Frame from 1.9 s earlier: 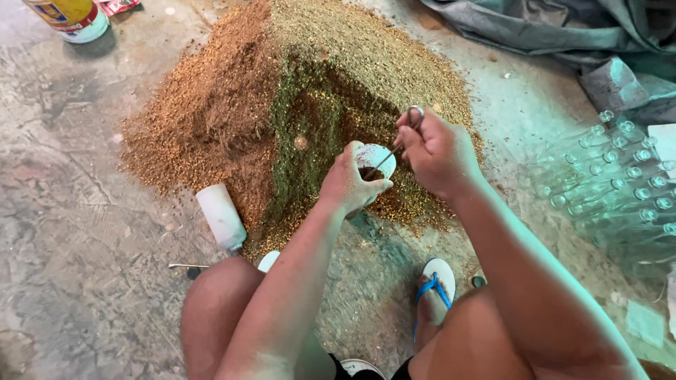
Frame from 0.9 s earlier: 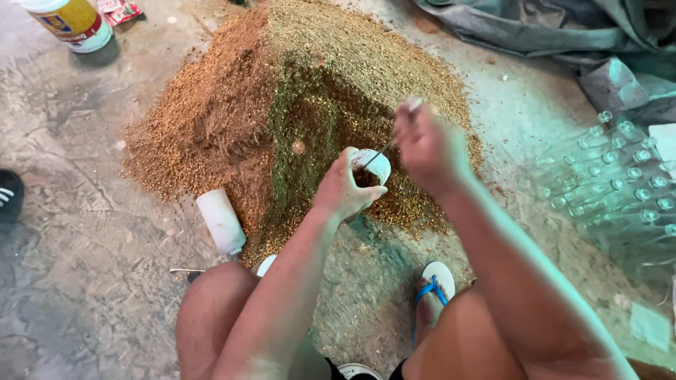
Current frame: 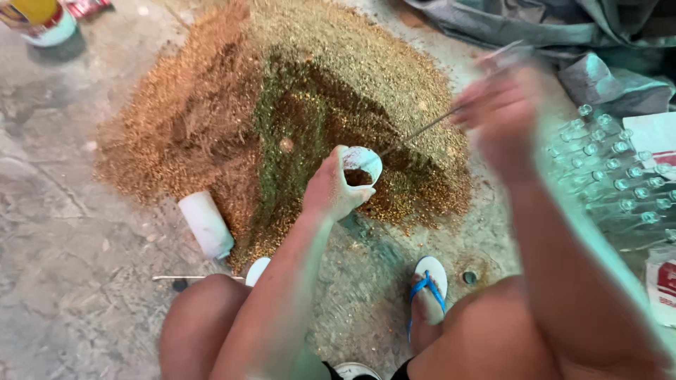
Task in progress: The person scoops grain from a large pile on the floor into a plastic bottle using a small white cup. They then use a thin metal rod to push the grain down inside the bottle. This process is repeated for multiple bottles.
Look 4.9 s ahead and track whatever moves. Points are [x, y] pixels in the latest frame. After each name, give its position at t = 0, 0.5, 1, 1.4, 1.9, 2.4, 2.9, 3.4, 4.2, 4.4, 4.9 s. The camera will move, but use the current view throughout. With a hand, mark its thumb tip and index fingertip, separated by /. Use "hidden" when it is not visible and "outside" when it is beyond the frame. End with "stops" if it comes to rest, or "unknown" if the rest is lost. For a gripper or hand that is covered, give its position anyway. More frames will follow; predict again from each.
thin metal rod with loop handle: [444, 116] [412, 107] [393, 102] stops
white plastic funnel cup: [359, 169] [358, 173] [358, 167] [358, 166] [348, 152] [334, 175] stops
grain-filled glass bottle: hidden hidden hidden hidden [345, 211] [329, 209] [335, 220] [336, 213] [358, 201] [361, 193] [398, 183]
left hand: [371, 191]/[351, 155] [372, 194]/[344, 153] [366, 201]/[349, 167] [354, 207]/[349, 196] [351, 206]/[343, 201] [335, 197]/[331, 199] [328, 192]/[322, 196] [327, 182]/[319, 186] [344, 171]/[340, 176] [355, 164]/[359, 169] [391, 149]/[400, 159]
right hand: [489, 67]/[478, 66] [397, 99]/[395, 107] [348, 195]/[367, 139] [350, 179]/[381, 131] [338, 150]/[365, 109] [350, 183]/[374, 168] [336, 237]/[341, 196] [332, 223]/[334, 192] [351, 222]/[364, 200] [355, 213]/[368, 193] [387, 197]/[399, 175]

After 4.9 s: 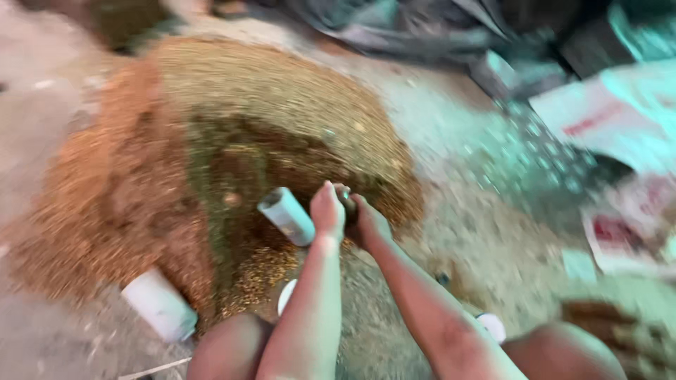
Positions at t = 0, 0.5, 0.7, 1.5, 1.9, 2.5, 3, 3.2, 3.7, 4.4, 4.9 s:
grain-filled glass bottle: [349, 211] [428, 227] [466, 251] [458, 279] [469, 277] [456, 277] stops
left hand: [333, 182]/[344, 188] [426, 197]/[421, 193] [459, 232]/[454, 221] [440, 258]/[434, 260] [435, 258]/[433, 264] [437, 251]/[438, 261] [435, 246]/[436, 256] [439, 249]/[439, 260] [437, 252]/[437, 262] [434, 249]/[436, 260] [431, 250]/[433, 260]
right hand: [342, 228]/[347, 203] [416, 222]/[416, 224] [441, 251]/[458, 252] [445, 280]/[457, 269] [451, 276]/[467, 267] [450, 276]/[466, 265] [443, 282]/[463, 266] [442, 285]/[460, 269] [460, 278]/[465, 269] [463, 276]/[464, 269] [448, 283]/[465, 269]

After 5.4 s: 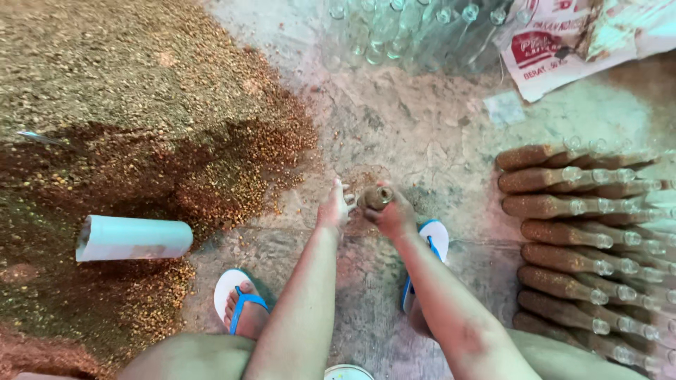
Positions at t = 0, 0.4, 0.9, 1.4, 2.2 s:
grain-filled glass bottle: [376, 198] [378, 192] [376, 196] [377, 199] [246, 210]
left hand: [338, 176]/[348, 182] [335, 178]/[347, 184] [331, 180]/[346, 186] [335, 182]/[348, 188] [270, 220]/[240, 209]
right hand: [362, 205]/[380, 184] [364, 207]/[378, 182] [361, 211]/[379, 183] [368, 209]/[383, 184] [293, 189]/[295, 177]

